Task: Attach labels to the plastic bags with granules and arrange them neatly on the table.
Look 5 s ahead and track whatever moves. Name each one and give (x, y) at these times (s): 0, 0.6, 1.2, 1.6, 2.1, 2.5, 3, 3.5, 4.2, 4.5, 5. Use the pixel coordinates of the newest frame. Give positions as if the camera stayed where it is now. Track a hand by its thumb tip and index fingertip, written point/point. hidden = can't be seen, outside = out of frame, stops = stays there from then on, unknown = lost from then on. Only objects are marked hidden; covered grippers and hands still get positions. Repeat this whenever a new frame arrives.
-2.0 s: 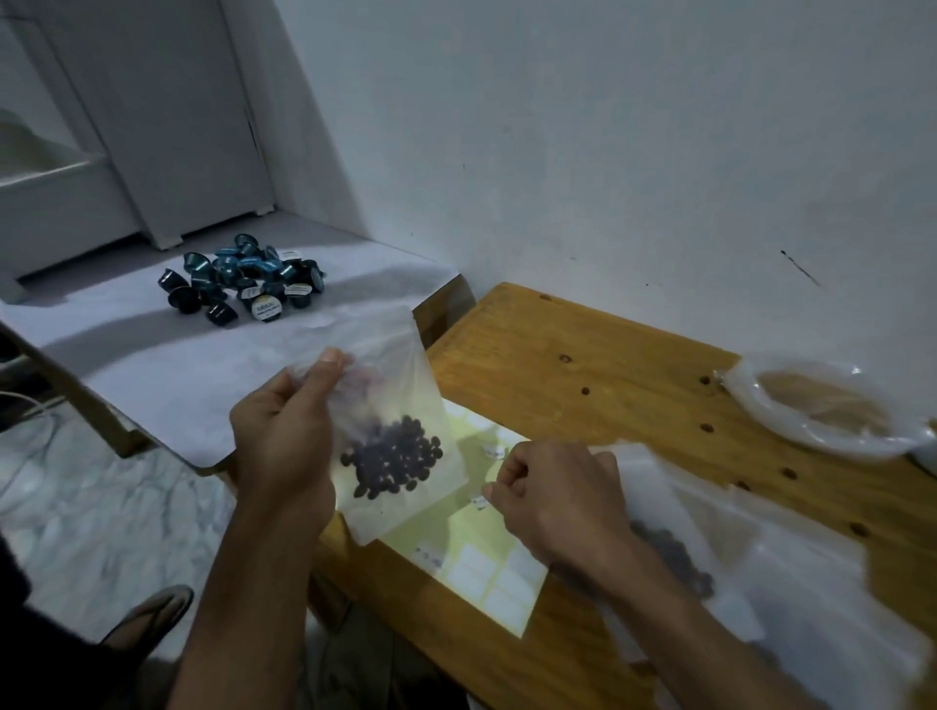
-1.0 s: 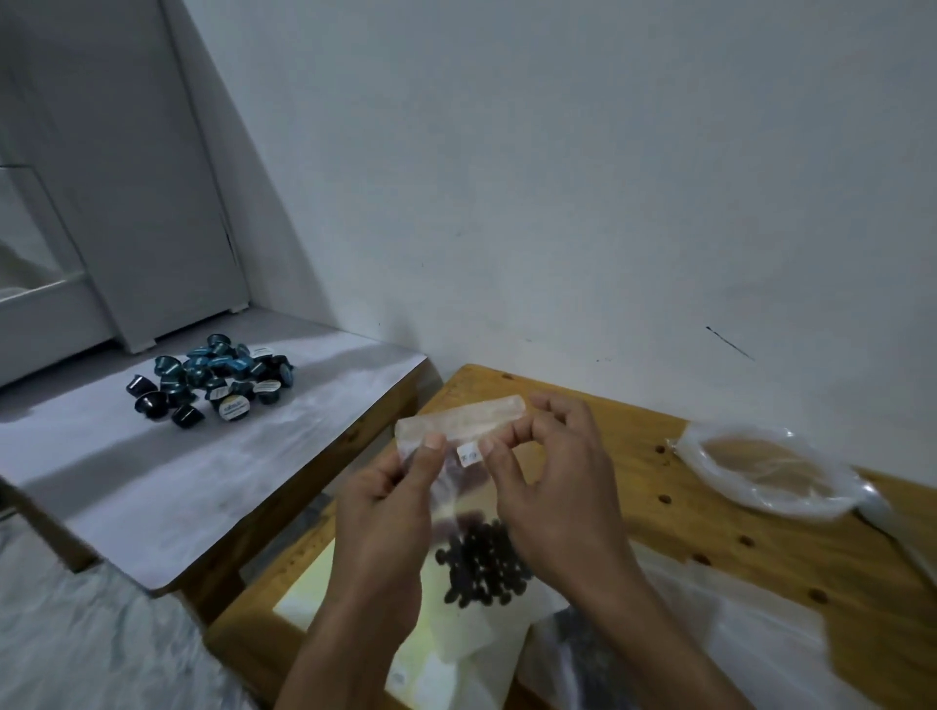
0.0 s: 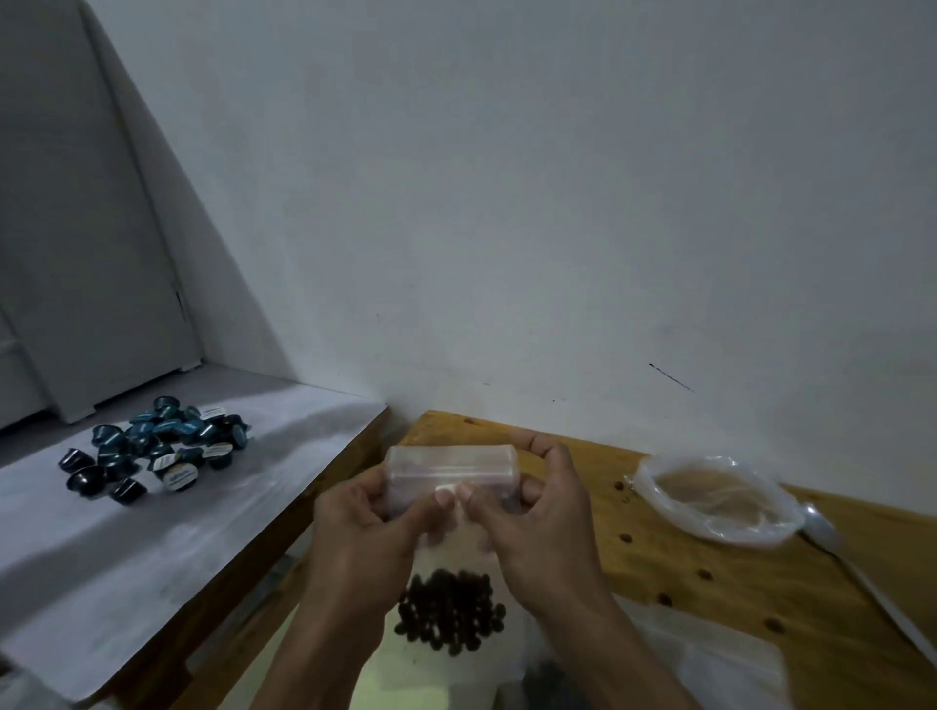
frosted zip bag of dark beans: (451, 571) (448, 490) (447, 467) (451, 462) stops
frosted zip bag of dark beans: (545, 681) (545, 681) (545, 681) (545, 681) (545, 681) outside (604, 672) (607, 586) (269, 578) (268, 592) (339, 583)
small white label: (451, 492) (466, 435) stops
small white label: (419, 606) (419, 606) (419, 606) (419, 606) (419, 606) (419, 606) (419, 606) (419, 606) (419, 606) (413, 602) (411, 537)
left hand: (459, 499)/(445, 471) (454, 431)/(438, 416) (431, 454)/(425, 430) (436, 445)/(428, 429) (425, 485)/(410, 467) (518, 592)/(481, 586) (516, 534)/(505, 548) (543, 495)/(546, 506) (216, 484)/(233, 486) (252, 502)/(264, 511) (316, 500)/(340, 510)
right hand: (460, 487)/(505, 434) (479, 453)/(493, 428) (467, 453)/(484, 437) (471, 445)/(487, 434) (455, 518)/(459, 498) (561, 610)/(572, 553) (575, 541)/(577, 537) (586, 480)/(576, 482) (442, 580)/(448, 598) (407, 587)/(441, 617) (416, 518)/(430, 536)

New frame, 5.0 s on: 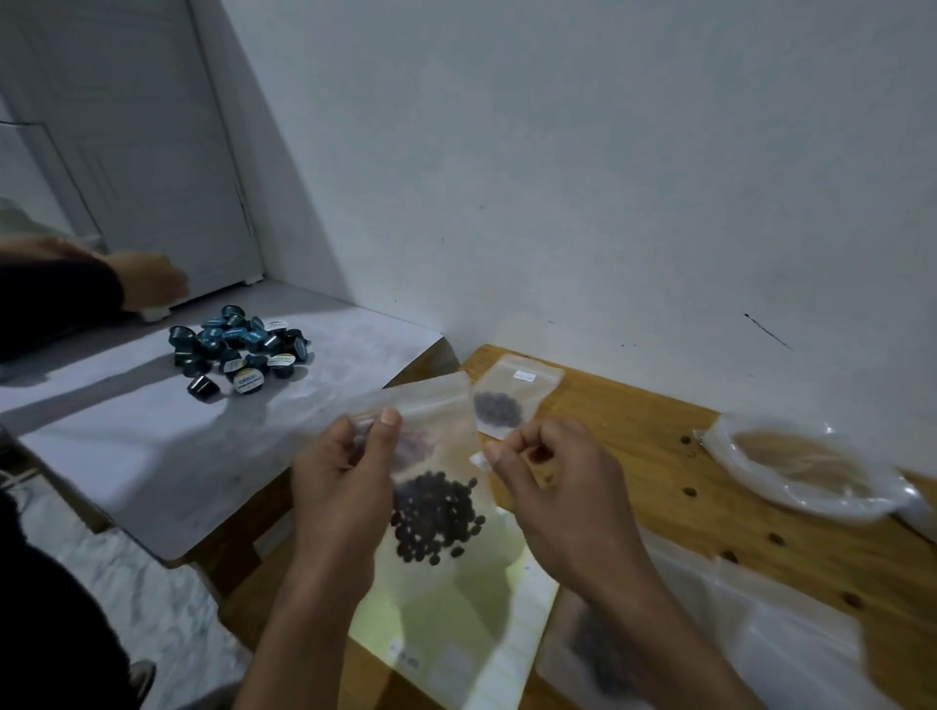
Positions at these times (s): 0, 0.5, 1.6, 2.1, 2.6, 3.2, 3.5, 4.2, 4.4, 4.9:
frosted zip bag of dark beans: (427, 490) (535, 512) (554, 473) (592, 370) (607, 372) (606, 396) (614, 400) (605, 425) (600, 434) (580, 454)
small white label: (480, 460) (519, 446) (539, 415) (594, 339) (608, 347) (607, 375) (617, 379) (599, 404) (592, 413) (591, 414)
left hand: (388, 412)/(409, 425) (498, 417)/(516, 418) (543, 418)/(515, 375) (590, 333)/(567, 302) (605, 352)/(571, 323) (604, 389)/(570, 367) (609, 407)/(574, 393) (584, 421)/(567, 403) (575, 428)/(562, 415) (617, 507)/(586, 502)
right hand: (488, 442)/(502, 461) (529, 429)/(542, 447) (556, 404)/(603, 377) (612, 350)/(627, 329) (635, 360)/(651, 347) (630, 405)/(631, 396) (623, 407)/(634, 409) (608, 430)/(634, 414) (602, 440)/(626, 424) (627, 549)/(649, 504)

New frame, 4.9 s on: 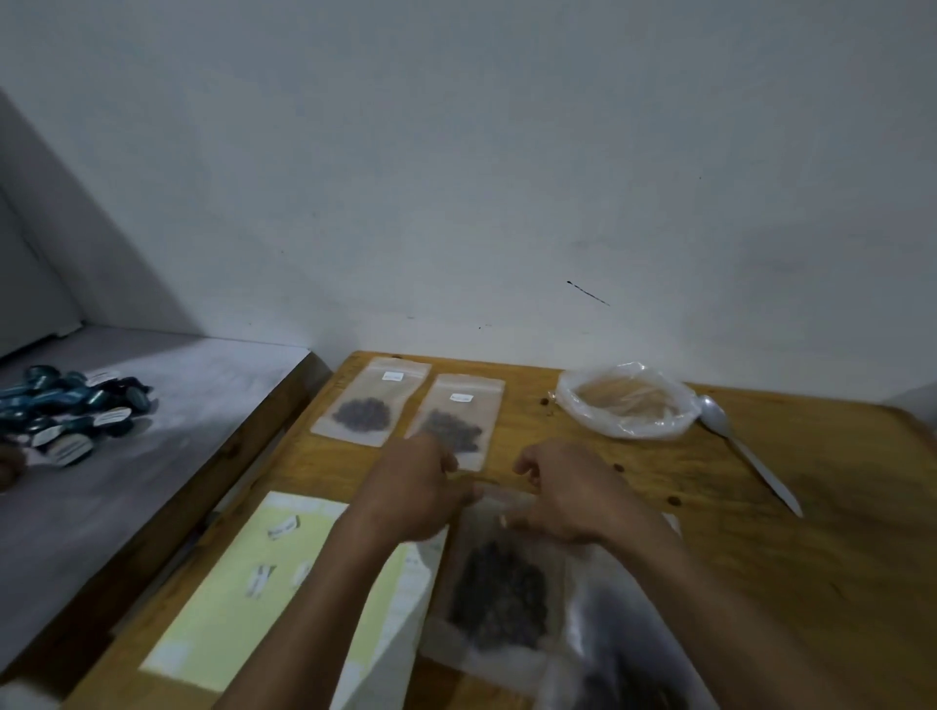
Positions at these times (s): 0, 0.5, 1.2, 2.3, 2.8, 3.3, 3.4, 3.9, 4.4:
frosted zip bag of dark beans: (498, 586) (491, 579) (469, 510) (342, 477) (172, 512) (188, 540) (197, 537) (278, 510) (325, 508)
small white label: (302, 575) (302, 575) (302, 575) (302, 575) (302, 575) (303, 583) (304, 581) (251, 477) (308, 460)
left hand: (480, 478)/(455, 481) (500, 528)/(462, 491) (441, 427)/(441, 450) (302, 405)/(314, 428) (70, 480)/(99, 479) (78, 501)/(113, 486) (100, 496)/(130, 483) (211, 463)/(245, 470) (302, 458)/(310, 453)
right hand: (492, 514)/(510, 467) (500, 533)/(516, 492) (503, 424)/(498, 417) (349, 392)/(352, 388) (309, 450)/(313, 450) (286, 566)/(310, 574) (293, 559)/(313, 576) (256, 460)/(267, 474) (309, 446)/(318, 457)

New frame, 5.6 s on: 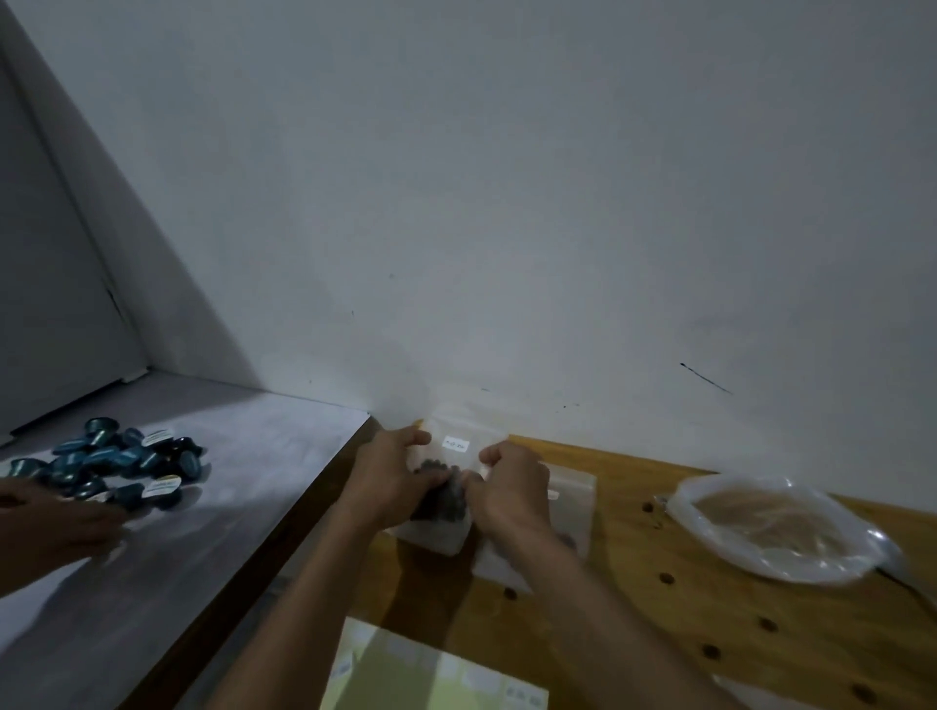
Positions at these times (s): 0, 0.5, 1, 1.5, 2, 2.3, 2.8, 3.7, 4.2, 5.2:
frosted zip bag of dark beans: outside outside outside outside outside outside outside outside outside (540, 511)
small white label: (341, 678) (341, 678) (341, 678) (341, 678) (338, 672) (337, 669) (335, 663) (325, 647) (398, 612) (542, 466)
left hand: (449, 469)/(427, 432) (460, 469)/(441, 440) outside outside outside outside/(316, 702) outside/(88, 697) (276, 623)/(325, 633) (394, 630)/(391, 594) (536, 498)/(497, 452)
right hand: (470, 465)/(483, 453) (499, 494)/(502, 478) outside/(819, 706) outside outside/(610, 665) (366, 700)/(401, 624) (326, 647)/(367, 649) (339, 627)/(351, 645) (406, 593)/(422, 612) (547, 490)/(569, 464)

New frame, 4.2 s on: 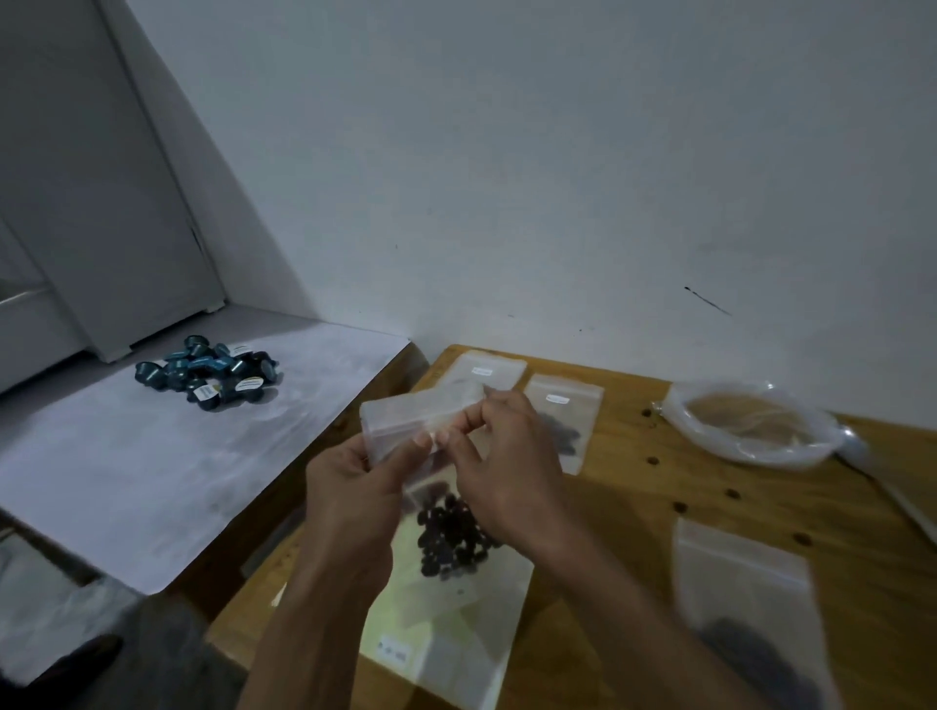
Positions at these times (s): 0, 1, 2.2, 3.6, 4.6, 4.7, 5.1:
frosted zip bag of dark beans: (442, 501) (550, 404) (556, 420) stops
frosted zip bag of dark beans: (751, 629) (751, 629) (756, 664) (352, 499) (314, 511) (343, 506) (408, 502)
small white label: (433, 438) (554, 374) (559, 392) stops
small white label: (368, 546) (368, 546) (368, 546) hidden (339, 466) (334, 464) (399, 443)
left hand: (430, 442)/(428, 428) (547, 394)/(516, 360) (712, 541)/(669, 520) (281, 428)/(298, 425) (262, 444)/(287, 456) (295, 434)/(316, 458) (377, 422)/(396, 436)
right hand: (439, 421)/(450, 434) (557, 390)/(578, 372) (778, 557)/(798, 526) (449, 442)/(451, 457) (349, 447)/(359, 470) (349, 441)/(357, 462) (412, 426)/(418, 440)

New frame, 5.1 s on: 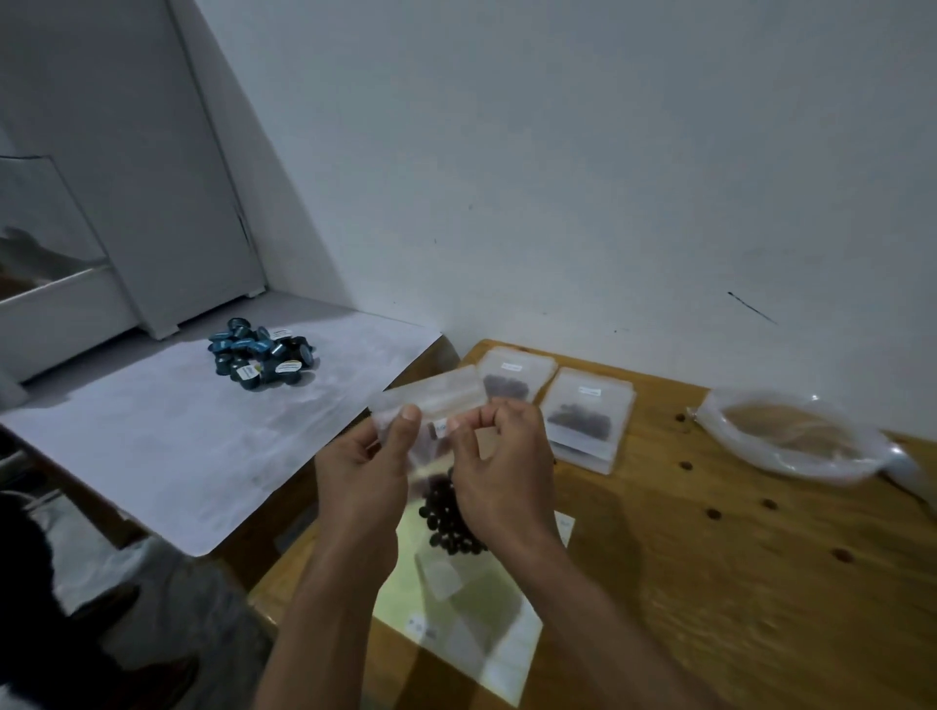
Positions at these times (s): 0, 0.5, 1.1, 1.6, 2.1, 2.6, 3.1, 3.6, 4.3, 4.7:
frosted zip bag of dark beans: (447, 486) (454, 481) (481, 483) (557, 401) (554, 384) (551, 402) (555, 400) (545, 396) stops
small white label: (439, 429) (453, 426) (486, 423) (566, 360) (561, 361) (556, 378) stops
left hand: (420, 407)/(437, 422) (454, 425)/(443, 405) (487, 431)/(467, 401) (554, 395)/(518, 357) (551, 380)/(524, 363) (547, 387)/(526, 372) (551, 383)/(529, 354) (526, 454)/(517, 433) (524, 480)/(526, 469) (527, 480)/(535, 489)
right hand: (452, 414)/(457, 428) (464, 410)/(469, 425) (495, 422)/(524, 394) (583, 365)/(621, 356) (567, 385)/(589, 376) (568, 397)/(593, 379) (576, 389)/(596, 365) (563, 444)/(556, 441) (564, 471)/(561, 459) (599, 481)/(591, 473)

